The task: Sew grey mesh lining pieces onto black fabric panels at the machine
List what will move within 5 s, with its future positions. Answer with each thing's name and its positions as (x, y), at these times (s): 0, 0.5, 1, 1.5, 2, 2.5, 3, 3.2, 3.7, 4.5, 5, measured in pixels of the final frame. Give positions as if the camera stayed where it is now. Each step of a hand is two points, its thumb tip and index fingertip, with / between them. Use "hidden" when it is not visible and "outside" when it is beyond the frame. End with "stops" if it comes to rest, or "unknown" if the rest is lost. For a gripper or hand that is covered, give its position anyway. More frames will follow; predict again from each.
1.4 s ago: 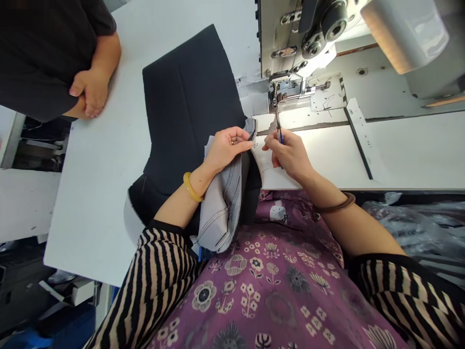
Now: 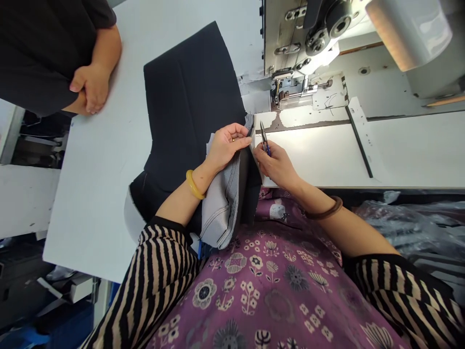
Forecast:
blue-handled thread snips: (266, 143) (376, 159) (292, 148) (294, 130) (270, 165) (267, 162) (267, 163) (267, 161) (269, 157) (270, 157) (269, 153)
left hand: (253, 142)/(246, 138) (253, 140)/(244, 136) (255, 142)/(246, 138) (255, 141)/(251, 134) (253, 140)/(259, 135) (254, 140)/(261, 134) (252, 139)/(260, 131) (252, 140)/(260, 132) (251, 138)/(261, 132) (248, 139)/(262, 129) (249, 138)/(261, 128)
right hand: (253, 148)/(263, 155) (341, 163)/(350, 175) (274, 150)/(280, 160) (270, 133)/(274, 148) (267, 136)/(256, 160) (266, 140)/(261, 153) (265, 142)/(260, 155) (265, 140)/(260, 154) (267, 137)/(263, 151) (266, 132)/(263, 149) (265, 125)/(262, 145)

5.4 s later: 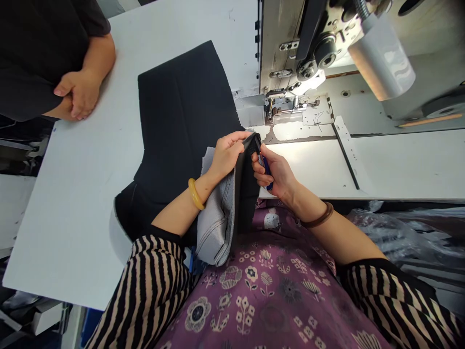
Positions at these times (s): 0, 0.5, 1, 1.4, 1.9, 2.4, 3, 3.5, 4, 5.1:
grey mesh-backed fabric piece: (219, 206) (218, 206) (219, 206) (219, 206) (221, 205) (224, 202) (228, 201) (230, 202) (217, 204) (243, 193)
blue-handled thread snips: (264, 166) (264, 165) (264, 165) (265, 164) (284, 155) (263, 135) (263, 135) (297, 137) (301, 176) (261, 132)
left hand: (242, 150)/(254, 139) (242, 148)/(254, 139) (244, 150)/(256, 140) (244, 149)/(256, 140) (239, 144)/(249, 131) (240, 148)/(248, 134) (245, 149)/(255, 149) (257, 157)/(253, 152) (246, 158)/(241, 159) (251, 137)/(248, 137)
right hand: (261, 141)/(256, 159) (260, 141)/(257, 158) (259, 143)/(255, 159) (260, 142)/(256, 158) (276, 135)/(275, 154) (262, 141)/(263, 139) (266, 138)/(268, 138) (285, 146)/(294, 154) (279, 182)/(282, 191) (257, 135)/(264, 139)

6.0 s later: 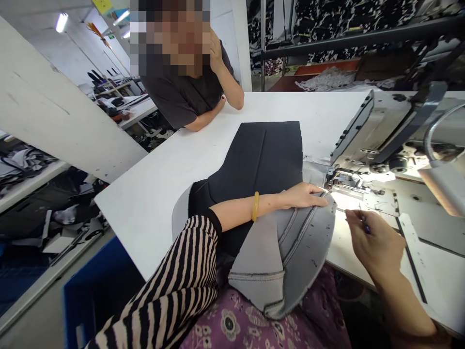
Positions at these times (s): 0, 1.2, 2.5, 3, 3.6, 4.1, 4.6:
grey mesh-backed fabric piece: (285, 250) (285, 252) (286, 254) (284, 254) (281, 167) (285, 194) (287, 193)
blue-handled thread snips: (365, 226) (386, 225) (378, 238) (365, 229) (380, 236) (299, 248) (301, 219)
left hand: (334, 205)/(319, 203) (333, 209)/(316, 211) (336, 215)/(324, 217) (335, 219)/(325, 214) (288, 220)/(290, 222) (284, 238)/(289, 235) (284, 235)/(291, 233)
right hand: (347, 208)/(349, 218) (367, 213)/(368, 219) (359, 218)/(362, 231) (332, 217)/(333, 223) (344, 224)/(345, 228) (301, 249)/(295, 243) (308, 223)/(306, 220)

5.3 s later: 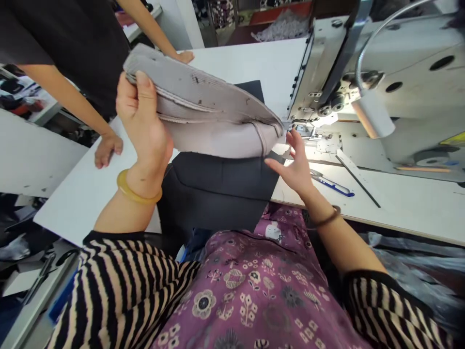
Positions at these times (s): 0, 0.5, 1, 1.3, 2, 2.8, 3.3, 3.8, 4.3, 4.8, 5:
grey mesh-backed fabric piece: (207, 109) (244, 183) (228, 211) (230, 192) (242, 193) (249, 176) (253, 172) (252, 174) (257, 171) stops
black fabric panel: (218, 179) (218, 179) (218, 179) (218, 179) (243, 127) (249, 116) (251, 114) (246, 113) (241, 114) stops
left hand: (148, 69)/(157, 85) (208, 158)/(204, 149) (247, 164)/(238, 176) (236, 155)/(225, 165) (262, 171)/(271, 169) (272, 155)/(281, 153) (276, 148)/(285, 149) (277, 149)/(285, 149) (280, 146)/(288, 148) stops
right hand: (269, 160)/(287, 132) (271, 179)/(266, 176) (260, 172)/(259, 170) (273, 199)/(275, 181) (269, 202)/(264, 189) (284, 182)/(270, 181) (278, 182)/(272, 180) (282, 182)/(273, 179) (285, 177)/(280, 174) stops

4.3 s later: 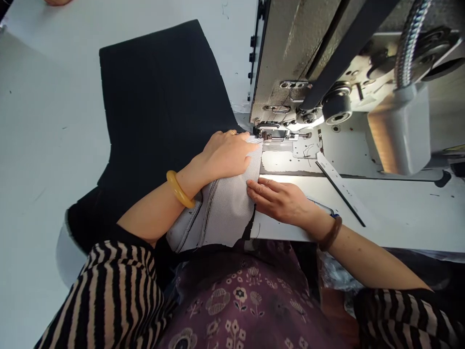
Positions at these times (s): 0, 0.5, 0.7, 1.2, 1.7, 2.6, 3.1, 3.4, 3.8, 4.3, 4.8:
grey mesh-backed fabric piece: (217, 198) (216, 198) (217, 197) (216, 199) (216, 197) (219, 192) (215, 194) (218, 199) (224, 185) stops
white strip with black edge: (341, 187) (341, 187) (341, 187) (341, 187) (341, 187) (341, 187) (332, 177) (347, 173) (288, 206) (291, 224) (291, 230)
black fabric panel: (164, 116) (166, 116) (165, 115) (165, 117) (167, 113) (181, 109) (163, 126) stops
left hand: (245, 153)/(257, 150) (247, 153)/(256, 150) (248, 153)/(258, 147) (248, 156)/(258, 149) (249, 154)/(258, 147) (249, 156)/(252, 151) (249, 169)/(251, 155) (256, 165)/(257, 160) (279, 187)/(275, 196) (285, 204)/(285, 205) (287, 216)/(293, 208)
right hand: (255, 200)/(250, 192) (254, 200)/(249, 191) (254, 198)/(249, 190) (252, 202)/(249, 193) (253, 198)/(249, 192) (270, 193)/(258, 187) (328, 183)/(338, 181) (334, 179)/(354, 182) (301, 196)/(301, 201) (300, 201)/(298, 205) (309, 203)/(305, 205)

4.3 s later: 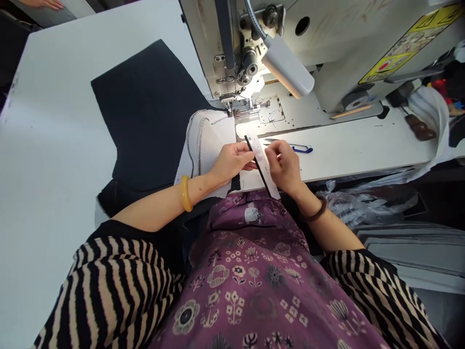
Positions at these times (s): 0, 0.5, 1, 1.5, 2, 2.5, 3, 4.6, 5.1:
grey mesh-backed fabric piece: (206, 153) (206, 153) (206, 153) (206, 153) (206, 153) (206, 153) (206, 153) (206, 161) (207, 166)
white strip with black edge: (263, 167) (265, 172) (278, 176) (268, 156) (269, 160) (266, 162) (264, 165) (266, 165) (232, 145)
left hand: (257, 154)/(258, 156) (261, 164)/(266, 158) (275, 170)/(273, 166) (268, 155)/(267, 158) (268, 155)/(265, 158) (266, 158)/(262, 161) (267, 164)/(261, 166) (230, 139)/(228, 144) (217, 134)/(224, 139)
right hand: (267, 149)/(269, 154) (273, 147)/(273, 152) (294, 151)/(288, 152) (274, 168)/(274, 171) (280, 170)/(281, 174) (270, 170)/(272, 174) (274, 170)/(275, 170) (267, 170)/(255, 169) (237, 155)/(227, 153)

